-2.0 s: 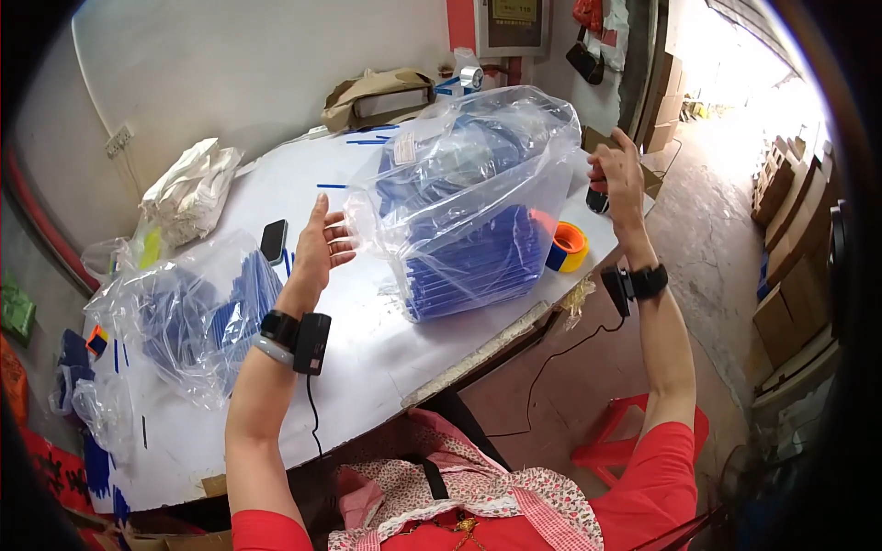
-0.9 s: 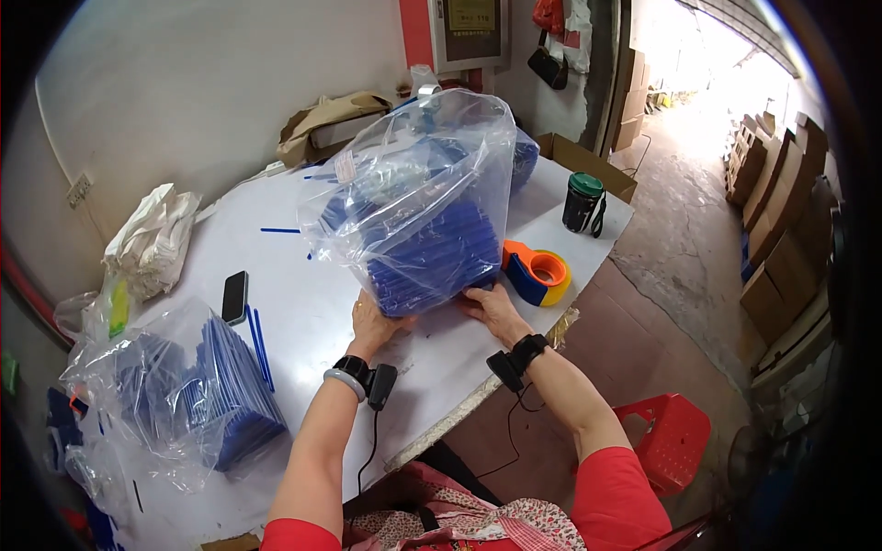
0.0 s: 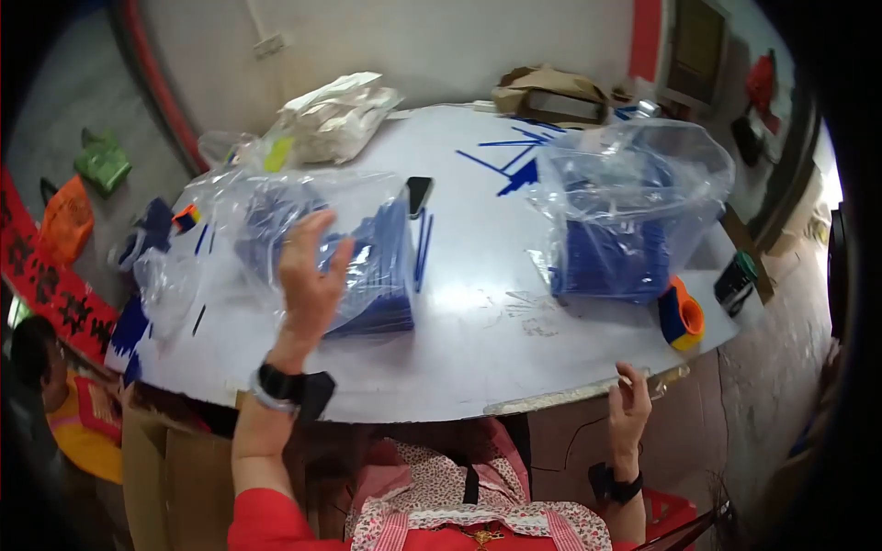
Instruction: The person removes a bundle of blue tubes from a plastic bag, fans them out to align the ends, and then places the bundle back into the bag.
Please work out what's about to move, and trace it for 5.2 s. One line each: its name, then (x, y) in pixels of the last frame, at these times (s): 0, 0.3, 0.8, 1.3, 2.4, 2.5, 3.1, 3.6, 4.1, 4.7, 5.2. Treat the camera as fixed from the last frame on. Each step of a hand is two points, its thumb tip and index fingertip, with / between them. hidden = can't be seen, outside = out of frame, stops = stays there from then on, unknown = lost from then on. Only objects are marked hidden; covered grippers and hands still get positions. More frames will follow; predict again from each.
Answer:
left hand: (348, 243)/(331, 216) (316, 287)/(316, 262) (334, 258)/(328, 258) (339, 261)/(342, 267) (422, 468)/(427, 457) (416, 469)/(423, 454) (417, 482)/(421, 468) (417, 472)/(421, 455) (403, 468)/(415, 457) (391, 465)/(402, 453) (420, 472)/(412, 452)
right hand: (614, 389)/(623, 365) (610, 231)/(609, 167) (669, 232)/(662, 207) (612, 333)/(604, 319) (446, 473)/(439, 462) (447, 474)/(439, 463) (445, 479)/(439, 467) (454, 467)/(447, 454) (460, 466)/(448, 458) (465, 462)/(446, 458) (456, 470)/(445, 463)

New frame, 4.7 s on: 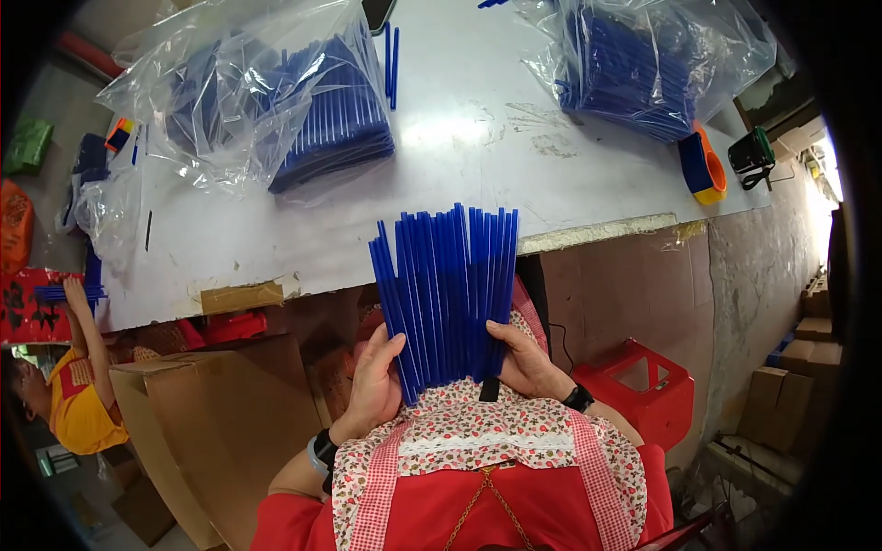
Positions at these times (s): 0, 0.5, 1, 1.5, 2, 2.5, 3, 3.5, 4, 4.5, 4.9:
bundle of blue tubes: (446, 299) (447, 299) (446, 300) (444, 300) (445, 295) (439, 296) (439, 296) (422, 294) (424, 309) stops
left hand: (398, 334)/(410, 316) (435, 340)/(422, 312) (409, 346)/(413, 315) (396, 342)/(405, 319) (439, 337)/(429, 312) (411, 339)/(422, 322) (418, 339)/(416, 315) (456, 334)/(460, 309) (431, 356)/(439, 325) (422, 354)/(424, 322) (416, 354)/(420, 325)
right hand: (488, 321)/(462, 317) (478, 333)/(462, 323) (480, 332)/(461, 321) (481, 332)/(462, 323) (466, 346)/(451, 330) (473, 340)/(452, 323) (475, 339)/(457, 318) (460, 372)/(469, 306) (472, 339)/(463, 310) (484, 333)/(465, 317) (484, 333)/(467, 318)

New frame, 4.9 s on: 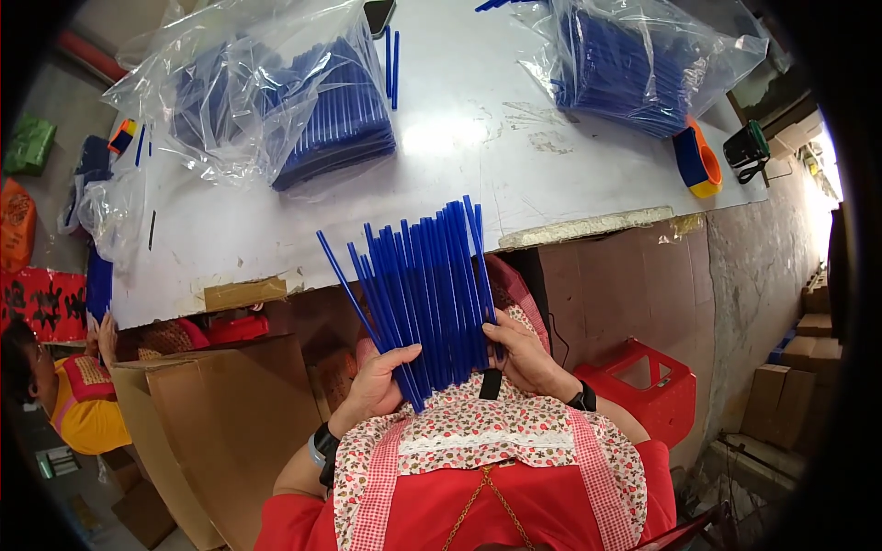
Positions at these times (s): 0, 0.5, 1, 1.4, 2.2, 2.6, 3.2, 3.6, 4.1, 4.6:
bundle of blue tubes: (429, 303) (425, 303) (418, 308) (419, 311) (419, 309) (432, 306) (422, 311) (366, 284) (343, 305) (475, 313)
left hand: (418, 347)/(422, 319) (444, 338)/(445, 314) (427, 347)/(433, 317) (420, 351)/(429, 319) (430, 348)/(430, 319) (455, 345)/(456, 323) (433, 348)/(444, 330) (365, 312)/(390, 304) (272, 281)/(348, 297) (459, 304)/(456, 296)
right hand: (485, 326)/(468, 312) (451, 381)/(454, 346) (470, 347)/(476, 337) (481, 345)/(480, 338) (476, 340)/(480, 335) (467, 349)/(470, 338) (428, 307)/(385, 305) (366, 295)/(338, 297) (367, 301)/(319, 274) (465, 306)/(457, 295)

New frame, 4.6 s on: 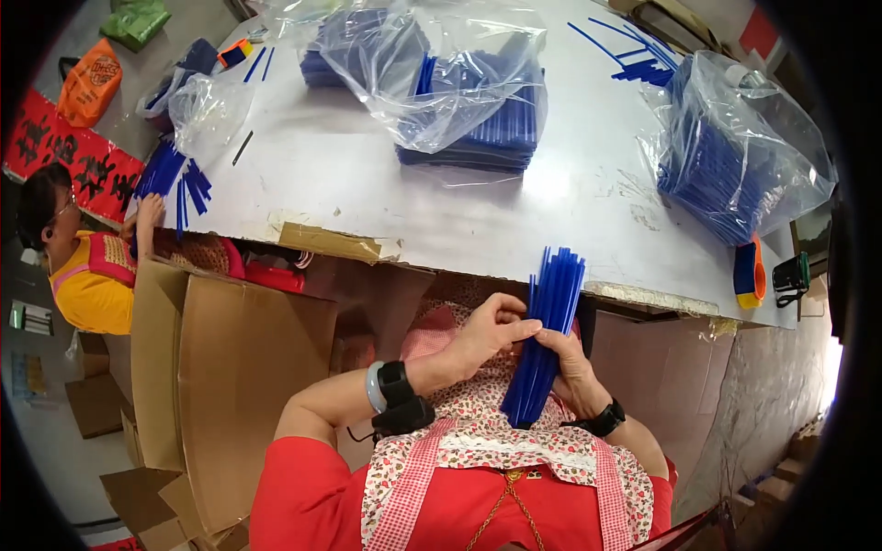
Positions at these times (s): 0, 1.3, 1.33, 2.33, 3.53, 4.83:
bundle of blue tubes: (542, 337) (518, 327) (518, 328) (507, 321) (502, 314) (745, 140)
left hand: (534, 324)/(528, 318) (505, 358)/(506, 336) (502, 357)/(503, 336) (480, 343)/(487, 327) (478, 348)/(484, 330) (519, 77)/(521, 68)
right hand: (538, 328)/(530, 318) (547, 334)/(535, 318) (548, 334)/(536, 318) (556, 331)/(536, 318) (544, 322)/(518, 317) (745, 153)/(736, 121)

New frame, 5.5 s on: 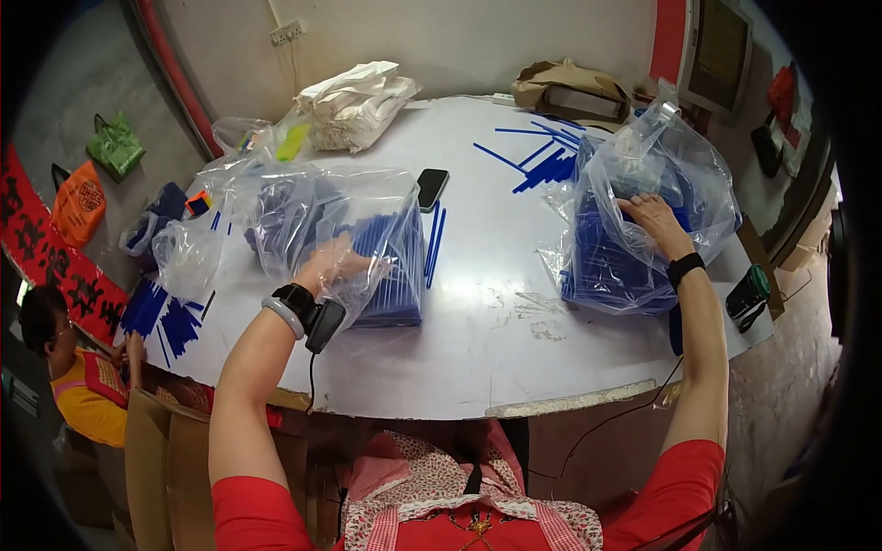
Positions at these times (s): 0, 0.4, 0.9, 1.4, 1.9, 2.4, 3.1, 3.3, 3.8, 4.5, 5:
bundle of blue tubes: hidden (344, 244) (255, 229) (438, 451) (434, 450) (439, 450) (439, 449) (438, 448) (438, 447) (425, 449) (436, 448)
single blue tube: hidden hidden hidden hidden hidden hidden hidden hidden hidden (479, 274) (446, 252)
left hand: (365, 262)/(349, 246) (350, 258)/(326, 245) (320, 278)/(316, 241) (439, 466)/(447, 449) (412, 468)/(420, 453) (432, 479)/(436, 458) (432, 482)/(437, 461) (431, 481)/(438, 461) (432, 481)/(437, 461) (436, 483)/(441, 474) (438, 478)/(446, 466)
right hand: (636, 221)/(628, 202) (661, 222)/(649, 198) (552, 411)/(555, 366) (456, 452)/(444, 443) (463, 456)/(452, 442) (453, 460)/(452, 441) (449, 458)/(448, 443) (447, 454)/(447, 439) (446, 456)/(447, 441) (498, 272)/(503, 269) (447, 455)/(444, 438)

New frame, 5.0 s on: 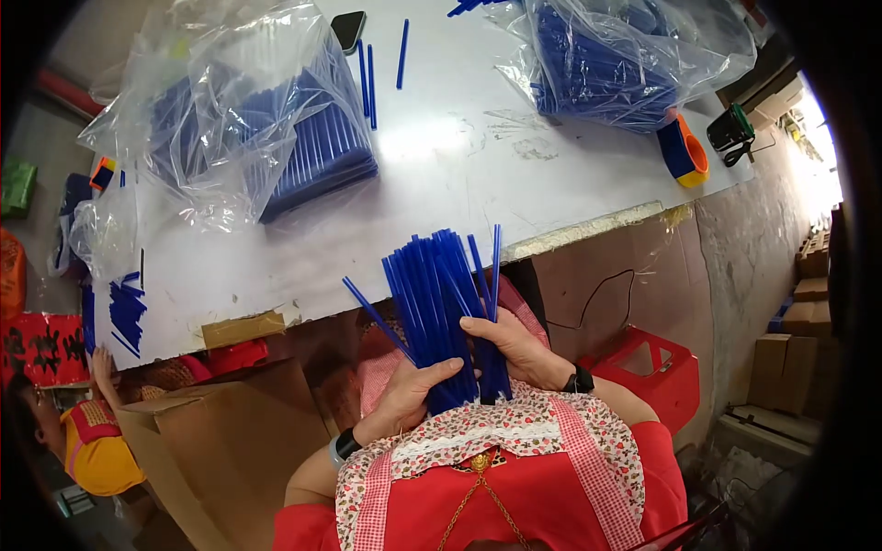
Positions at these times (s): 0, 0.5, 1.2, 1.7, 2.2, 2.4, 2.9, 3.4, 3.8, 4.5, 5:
bundle of blue tubes: (445, 321) (440, 315) (435, 318) (438, 317) (436, 316) (440, 318) (437, 317) (456, 317) (441, 310) (421, 314) (424, 314)
left hand: (462, 358)/(463, 339) (438, 359)/(439, 335) (425, 368)/(428, 344) (415, 371)/(420, 342) (413, 374)/(419, 344) (411, 374)/(420, 344) (409, 371)/(418, 341) (477, 363)/(481, 334) (464, 358)/(446, 322) (427, 366)/(434, 340) (445, 361)/(440, 337)
right hand: (462, 326)/(450, 306) (472, 314)/(450, 302) (479, 317)/(461, 310) (496, 298)/(468, 298) (494, 306)/(470, 297) (500, 302)/(473, 298) (508, 295)/(474, 296) (457, 334)/(423, 326) (430, 326)/(434, 298) (465, 303)/(444, 295) (444, 328)/(427, 310)

